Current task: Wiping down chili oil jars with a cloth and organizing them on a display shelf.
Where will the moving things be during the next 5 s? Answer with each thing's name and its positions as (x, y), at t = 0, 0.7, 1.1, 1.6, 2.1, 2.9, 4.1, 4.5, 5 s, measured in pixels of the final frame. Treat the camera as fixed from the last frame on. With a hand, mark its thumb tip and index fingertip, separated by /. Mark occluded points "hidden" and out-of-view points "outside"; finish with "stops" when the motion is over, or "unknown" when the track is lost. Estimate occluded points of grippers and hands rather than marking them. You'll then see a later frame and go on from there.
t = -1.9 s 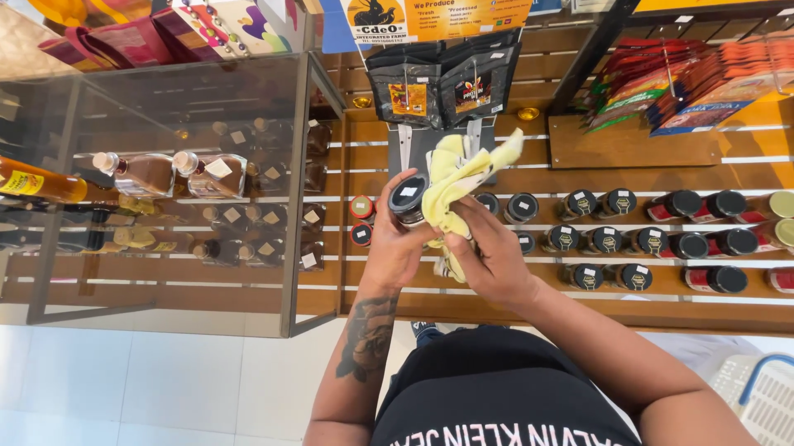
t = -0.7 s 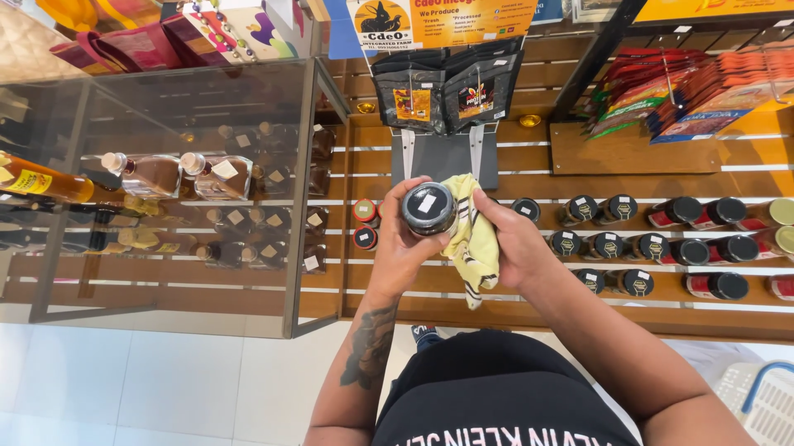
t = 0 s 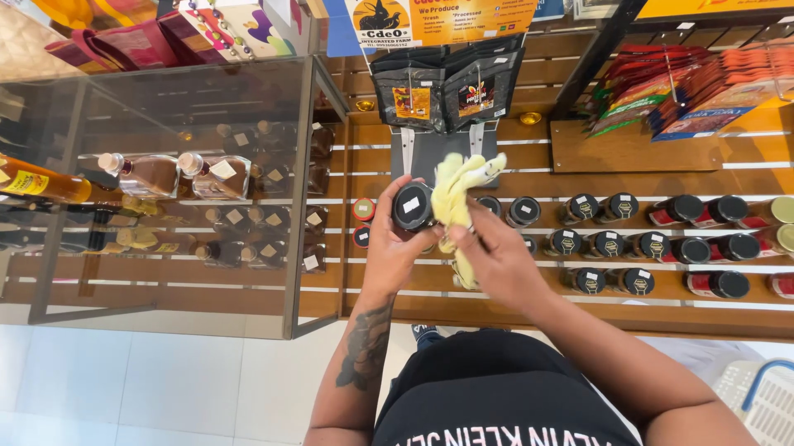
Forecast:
yellow cloth: (458, 198) (477, 232) (477, 232) (469, 217) (492, 232) (488, 299) (483, 292) (488, 289) (508, 277)
small black-lidded chili oil jar: (413, 208) (439, 220) (438, 222) (434, 219) (441, 212) (458, 243) (455, 242) (454, 234) (449, 239)
left hand: (444, 234)/(406, 178) (468, 243)/(433, 184) (462, 242)/(431, 186) (465, 236)/(436, 185) (446, 220)/(420, 187) (469, 252)/(456, 222) (461, 251)/(458, 222) (467, 254)/(466, 219) (490, 258)/(485, 228)
right hand: (452, 222)/(444, 209) (479, 198)/(466, 193) (480, 199)/(466, 195) (472, 194)/(458, 187) (505, 199)/(491, 204) (503, 276)/(490, 291) (497, 273)/(491, 282) (502, 272)/(496, 280) (518, 261)/(510, 268)

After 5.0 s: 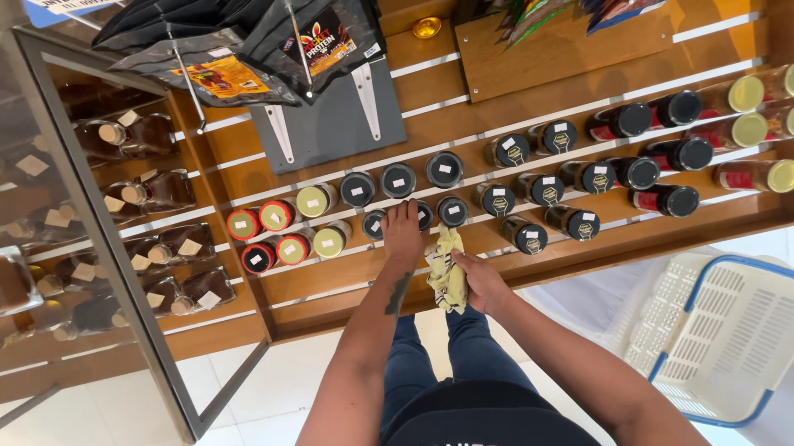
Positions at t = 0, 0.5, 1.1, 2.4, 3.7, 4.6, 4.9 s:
yellow cloth: (447, 269) (396, 224) (425, 266) (401, 282) (450, 280) (456, 274) (457, 271)
small black-lidded chili oil jar: (422, 216) (406, 234) (363, 284) (360, 310) (414, 221) (415, 211) (411, 212)
left hand: (427, 233)/(413, 200) (414, 258)/(397, 225) (393, 315)/(349, 237) (386, 346)/(339, 262) (434, 235)/(403, 210) (423, 226)/(406, 205) (440, 229)/(419, 198)
right hand: (454, 248)/(448, 255) (412, 270)/(405, 238) (432, 247)/(416, 254) (396, 253)/(382, 241) (459, 263)/(455, 266) (465, 261)/(464, 262) (468, 260)/(467, 260)

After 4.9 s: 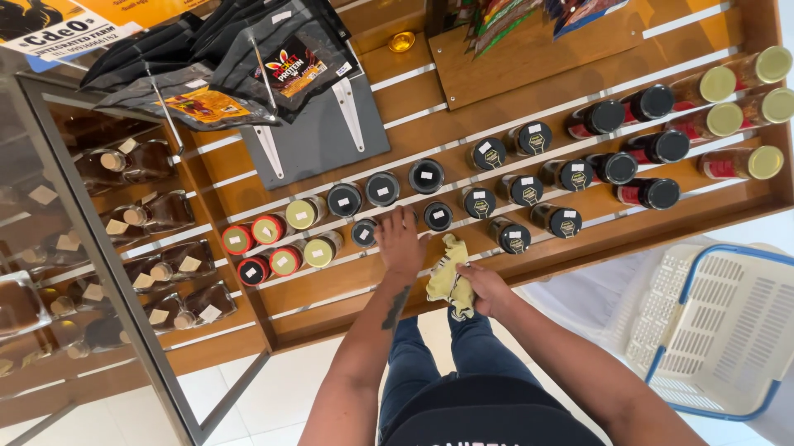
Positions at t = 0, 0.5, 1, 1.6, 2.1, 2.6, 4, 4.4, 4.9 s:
yellow cloth: (449, 276) (461, 266) (422, 216) (421, 253) (374, 314) (371, 291) (357, 319) (376, 304) (359, 289)
small black-lidded chili oil jar: (437, 216) (440, 218) (419, 238) (365, 288) (320, 311) (305, 321) (285, 304) (284, 330) (280, 307)
left hand: (428, 236)/(406, 207) (440, 234)/(432, 203) (424, 258)/(412, 220) (388, 306)/(351, 255) (347, 338)/(312, 269) (349, 355)/(279, 265) (335, 323)/(267, 262) (336, 364)/(271, 279) (324, 334)/(265, 268)
right hand: (458, 265)/(459, 264) (472, 255)/(468, 253) (421, 264)/(423, 233) (423, 218)/(410, 228) (369, 263)/(340, 279) (383, 249)/(348, 260) (354, 275)/(347, 280) (368, 254)/(352, 265) (352, 281)/(348, 270)

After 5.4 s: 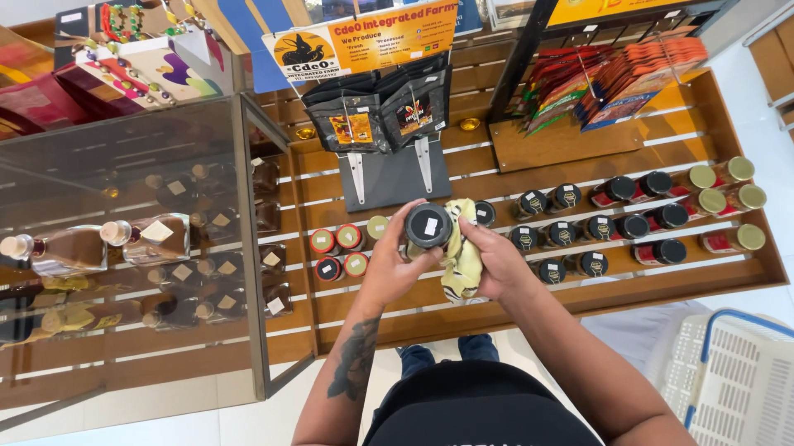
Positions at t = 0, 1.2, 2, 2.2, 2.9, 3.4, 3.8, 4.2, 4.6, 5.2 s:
yellow cloth: (460, 254) (470, 263) (498, 264) (494, 280) (490, 296) (490, 295) (485, 294) (471, 284) (448, 258) (452, 256)
small black-lidded chili oil jar: (427, 228) (444, 243) (470, 238) (479, 235) stops
left hand: (446, 254)/(423, 201) (455, 271)/(446, 221) (484, 252)/(469, 226) (486, 252)/(474, 221) (485, 254)/(480, 228) (481, 256)/(475, 229) (472, 261)/(463, 236) (445, 269)/(435, 242) (416, 239)/(399, 214) (412, 235)/(392, 206)
right hand: (463, 220)/(453, 223) (471, 231)/(462, 237) (507, 246)/(499, 251) (509, 261)/(499, 270) (499, 284)/(497, 290) (498, 286)/(497, 292) (492, 280)/(493, 285) (478, 269)/(477, 274) (454, 246)/(455, 250) (457, 243)/(456, 248)

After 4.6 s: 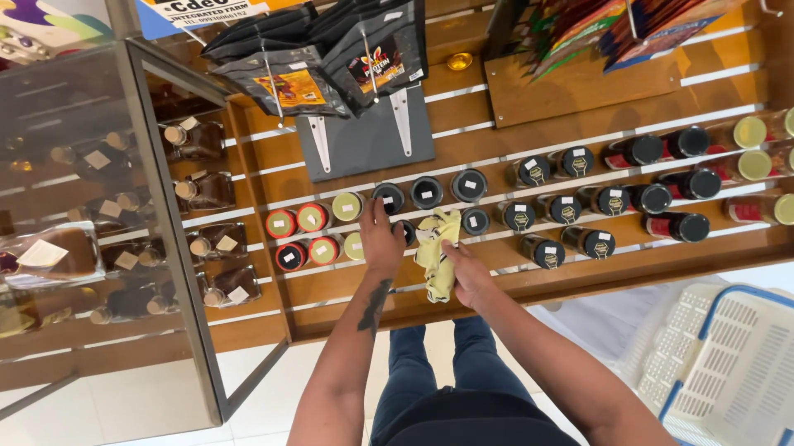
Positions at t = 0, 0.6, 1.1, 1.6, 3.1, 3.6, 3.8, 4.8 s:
yellow cloth: (438, 253) (442, 249) (450, 249) (410, 215) (397, 275) (376, 275) (356, 292) (438, 281)
large black-lidded chili oil jar: (388, 198) (387, 199) (385, 198) (378, 238) (316, 306) (306, 262) (300, 278) (383, 264)
left hand: (401, 226)/(380, 198) (399, 215)/(374, 181) (399, 210)/(369, 181) (392, 264)/(378, 202) (381, 337)/(293, 229) (360, 285)/(299, 224) (358, 309)/(305, 240) (448, 286)/(349, 208)
right hand: (445, 242)/(446, 240) (448, 237)/(448, 238) (459, 235)/(456, 232) (405, 221)/(406, 211) (396, 222)/(366, 240) (352, 306)/(346, 275) (332, 329)/(327, 306) (441, 219)/(408, 236)

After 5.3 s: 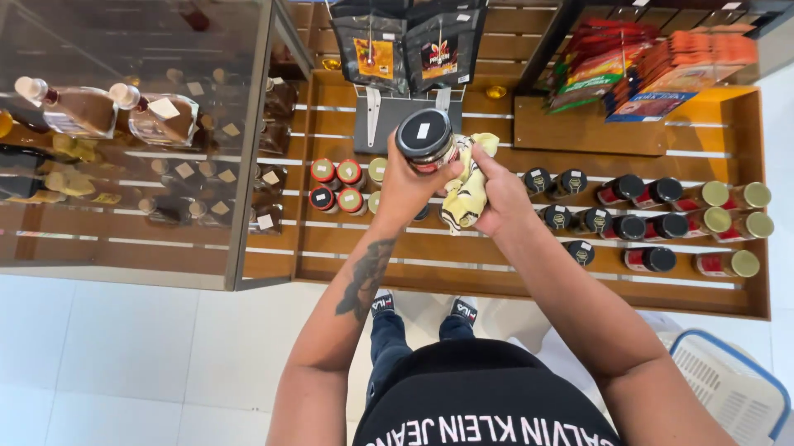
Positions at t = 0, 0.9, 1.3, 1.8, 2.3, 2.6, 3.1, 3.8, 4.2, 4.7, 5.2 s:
yellow cloth: (468, 188) (451, 179) (456, 154) (432, 127) (458, 171) (453, 174) (460, 174) (452, 221) stops
large black-lidded chili oil jar: (427, 141) (417, 137) (408, 136) (421, 168) (418, 144) (414, 137) (428, 134) (424, 162) (425, 169) stops
left hand: (461, 161)/(413, 119) (442, 163)/(405, 108) (432, 168)/(400, 112) (439, 199)/(422, 139) (438, 180)/(412, 120) (436, 171)/(407, 113) (443, 160)/(423, 107) (428, 177)/(419, 143) (419, 184)/(419, 152) (417, 188)/(417, 156) (414, 188)/(415, 159)
right hand: (482, 141)/(465, 151) (457, 138)/(442, 141) (455, 138)/(453, 134) (418, 144)/(432, 144) (456, 130)/(443, 139) (453, 139)/(439, 145) (464, 149)/(452, 153) (462, 206)/(456, 213) (461, 214)/(457, 220) stops

